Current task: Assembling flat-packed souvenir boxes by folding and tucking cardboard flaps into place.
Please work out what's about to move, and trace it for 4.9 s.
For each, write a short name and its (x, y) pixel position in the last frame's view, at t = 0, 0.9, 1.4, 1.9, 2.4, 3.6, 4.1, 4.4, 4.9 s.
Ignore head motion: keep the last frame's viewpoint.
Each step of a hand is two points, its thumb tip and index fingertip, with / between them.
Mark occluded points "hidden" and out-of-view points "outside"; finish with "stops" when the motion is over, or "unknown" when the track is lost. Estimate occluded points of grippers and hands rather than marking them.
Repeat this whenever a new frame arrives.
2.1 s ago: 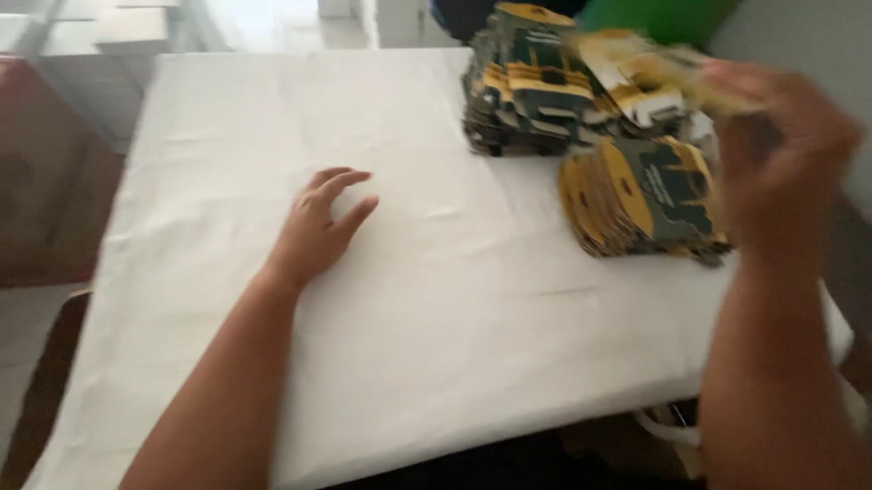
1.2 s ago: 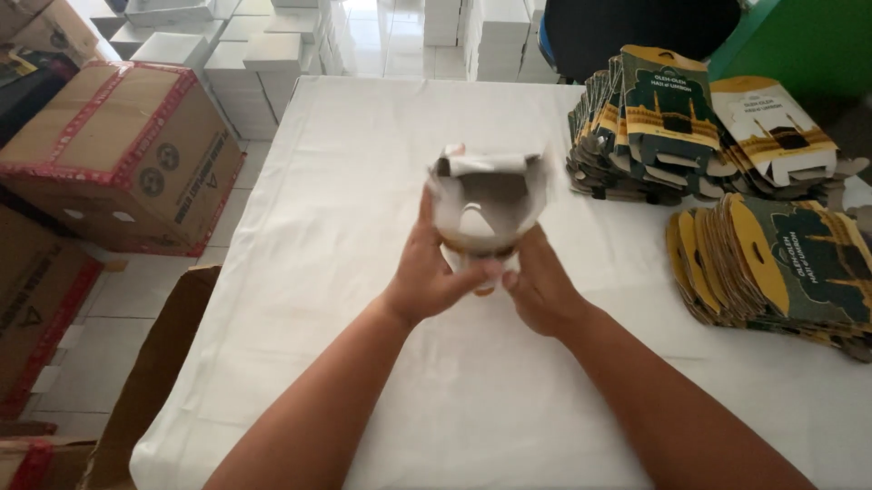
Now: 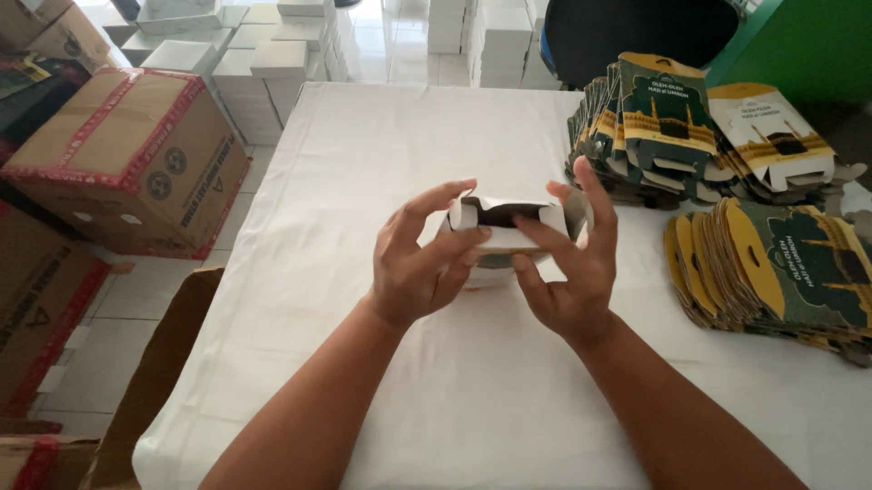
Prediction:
white and gold souvenir box: (507, 234) (499, 213) (499, 224) (498, 212) (541, 212) (490, 215) (501, 204) (511, 217) (521, 223)
left hand: (474, 252)/(489, 234) (522, 283)/(524, 237) (500, 266)/(497, 232) (492, 276)/(452, 188) (516, 268)/(530, 234) (501, 271)/(497, 236) (488, 230)/(469, 194) (486, 238)/(486, 210) (515, 267)/(510, 221)
right hand: (517, 256)/(517, 222) (503, 275)/(547, 238) (511, 256)/(520, 246) (493, 285)/(521, 235) (546, 226)/(554, 213) (503, 270)/(500, 255) (529, 263)/(546, 221) (532, 243)/(527, 229) (513, 236)/(527, 209)

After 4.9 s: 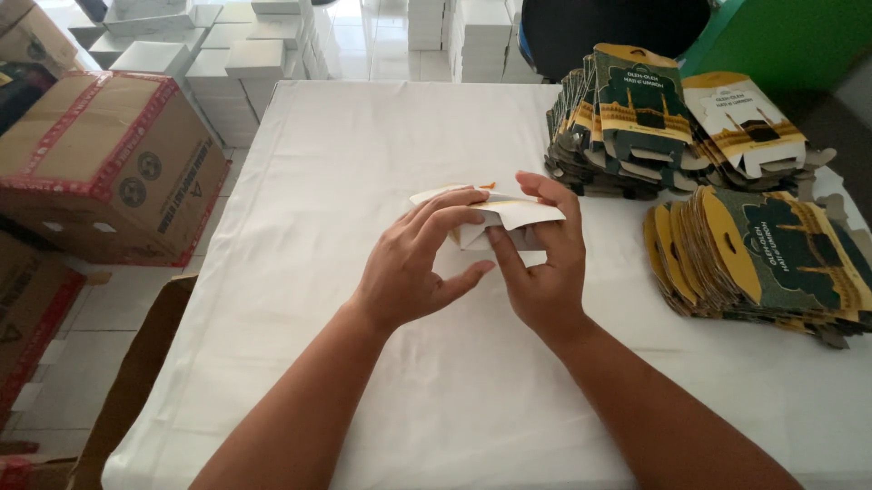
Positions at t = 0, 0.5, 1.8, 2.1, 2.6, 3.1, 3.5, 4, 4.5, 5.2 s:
white and gold souvenir box: (497, 218) (496, 216) (465, 203) (466, 203) (472, 204) (496, 229) (492, 222) (491, 198) (493, 239) (477, 195)
left hand: (493, 262)/(485, 216) (482, 243)/(476, 222) (470, 226)/(457, 195) (444, 201)/(441, 184) (467, 256)/(451, 191) (502, 298)/(492, 243) (499, 288)/(482, 234) (487, 270)/(466, 171) (479, 298)/(471, 214) (452, 221)/(403, 173)
right hand: (490, 231)/(503, 203) (494, 228)/(494, 238) (488, 227)/(500, 192) (495, 222)/(512, 189) (484, 277)/(500, 222) (505, 259)/(548, 181) (505, 239)/(528, 178) (499, 228)/(538, 172) (487, 293)/(542, 201) (494, 218)/(577, 163)

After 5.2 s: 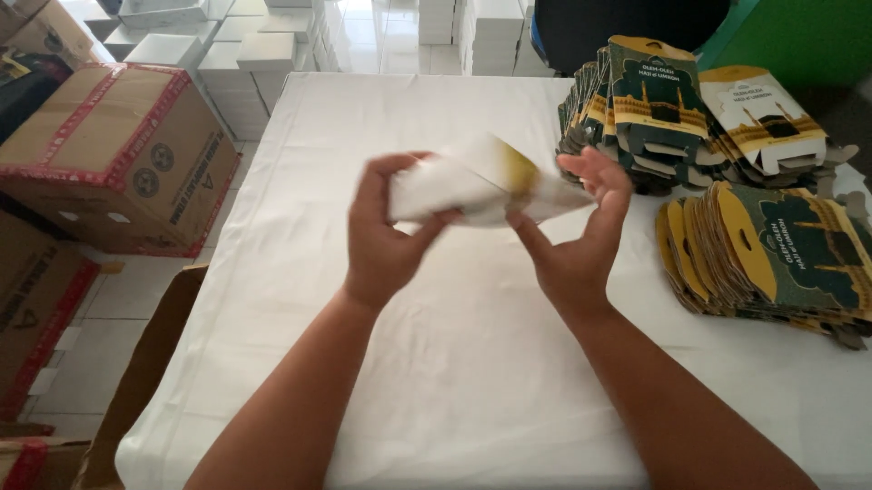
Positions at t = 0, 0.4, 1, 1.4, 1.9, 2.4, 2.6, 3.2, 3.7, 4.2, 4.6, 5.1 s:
white and gold souvenir box: (488, 188) (484, 168) (468, 207) (452, 214) (484, 234) (478, 226) (477, 231) (482, 234) (481, 215) (471, 196) (197, 249) (134, 434)
left hand: (462, 214)/(414, 164) (442, 184)/(369, 132) (493, 251)/(434, 143) (472, 241)/(467, 155) (482, 275)/(468, 179) (436, 199)/(447, 173) (468, 224)/(452, 210) (478, 225)/(455, 223) (435, 210)/(430, 159) (442, 237)/(409, 164) (167, 293)/(149, 274) (54, 313)/(79, 300)
right hand: (504, 211)/(590, 157) (533, 194)/(578, 153) (523, 207)/(509, 192) (528, 227)/(523, 221) (524, 236)/(526, 235) (516, 224)/(542, 191) (511, 222)/(528, 207) (558, 222)/(521, 205) (523, 213)/(566, 145) (513, 222)/(503, 236) (508, 218)/(491, 224) (505, 217)/(488, 220)

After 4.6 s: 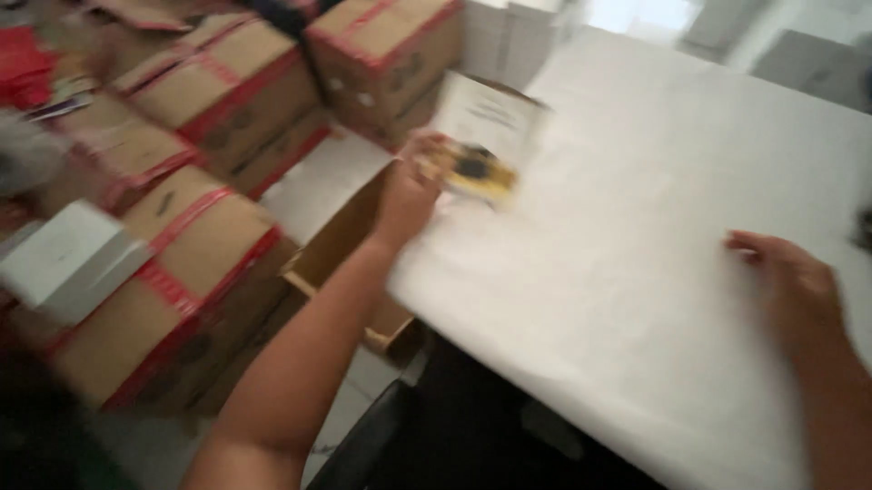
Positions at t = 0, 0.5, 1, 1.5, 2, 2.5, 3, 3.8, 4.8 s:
white and gold souvenir box: (484, 139) (370, 250) hidden hidden hidden hidden hidden hidden hidden
dark green and gold souvenir box: outside outside outside outside outside (757, 185) (772, 174) (815, 211) (818, 211)
left hand: (448, 162)/(445, 142) (379, 140)/(380, 141) (720, 221)/(725, 194) (696, 260)/(700, 238) (717, 219)/(735, 206) (696, 165)/(703, 152) (749, 289)/(729, 131) (754, 266)/(777, 230) (774, 294)/(813, 233)
right hand: (766, 244)/(734, 241) (761, 242)/(732, 237) (854, 254)/outside outside outside outside (742, 303)/(781, 188) (802, 246)/(820, 210) (786, 302)/(819, 251)

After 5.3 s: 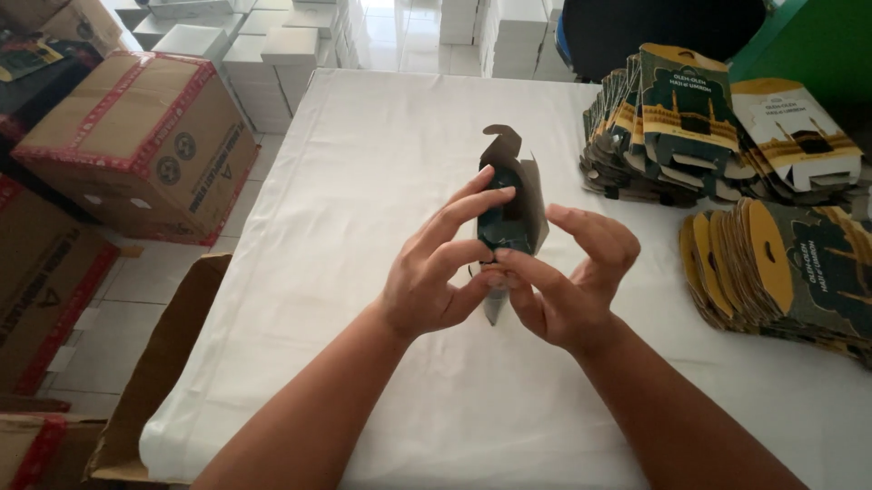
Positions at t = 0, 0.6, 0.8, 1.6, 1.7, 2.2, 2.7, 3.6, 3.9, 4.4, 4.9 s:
dark green and gold souvenir box: (507, 220) (492, 226) (523, 210) (503, 207) (504, 206) (493, 196) (502, 223) (506, 227) (486, 226) (480, 229) (469, 218)
left hand: (513, 274)/(504, 252) (456, 239)/(443, 171) (510, 262)/(497, 204) (505, 266)/(497, 241) (503, 265)/(492, 242) (501, 250)/(457, 191) (494, 244)/(479, 212) (503, 256)/(495, 228) (473, 236)/(485, 230) (483, 252)/(489, 237) (486, 232)/(478, 220)
right hand: (508, 263)/(502, 256) (505, 255)/(543, 235) (546, 219)/(553, 198) (518, 262)/(526, 244) (508, 264)/(517, 246) (486, 305)/(496, 226) (550, 239)/(544, 223) (511, 230)/(512, 236) (514, 237)/(506, 212) (496, 244)/(512, 242) (489, 247)/(496, 213)

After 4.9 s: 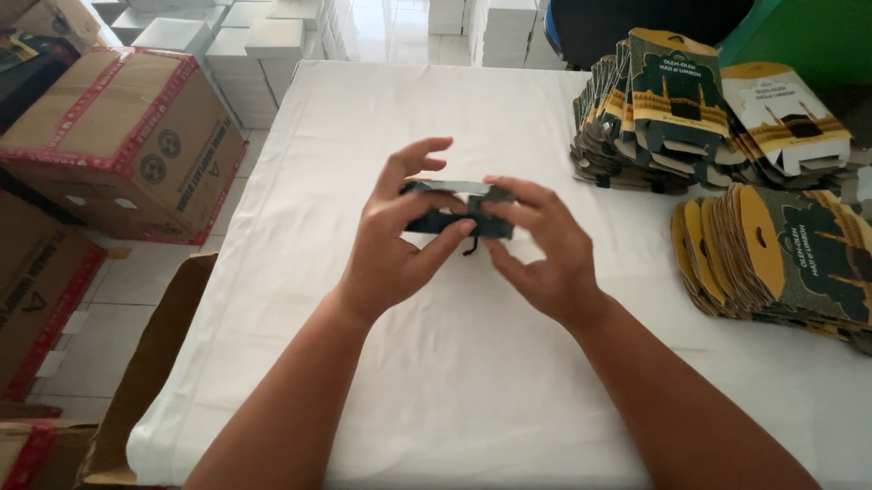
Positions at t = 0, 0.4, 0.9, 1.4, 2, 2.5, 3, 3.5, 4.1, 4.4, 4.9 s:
dark green and gold souvenir box: (456, 208) (472, 191) (468, 186) (499, 229) (496, 218) (486, 194) (493, 229) (500, 221) (502, 175) (491, 214) (465, 200)
left hand: (473, 222)/(465, 211) (452, 201)/(444, 172) (480, 249)/(433, 154) (508, 289)/(490, 231) (504, 273)/(479, 217) (493, 246)/(426, 135) (497, 283)/(477, 216) (488, 243)/(472, 181) (453, 196)/(386, 134) (492, 239)/(435, 141) (499, 247)/(431, 137)
right hand: (477, 238)/(484, 203) (507, 213)/(517, 180) (490, 270)/(496, 210) (533, 239)/(532, 188) (505, 223)/(530, 169) (499, 220)/(534, 165) (482, 275)/(527, 220) (496, 258)/(560, 186) (534, 182)/(589, 141) (515, 211)/(549, 160) (529, 202)/(535, 164)

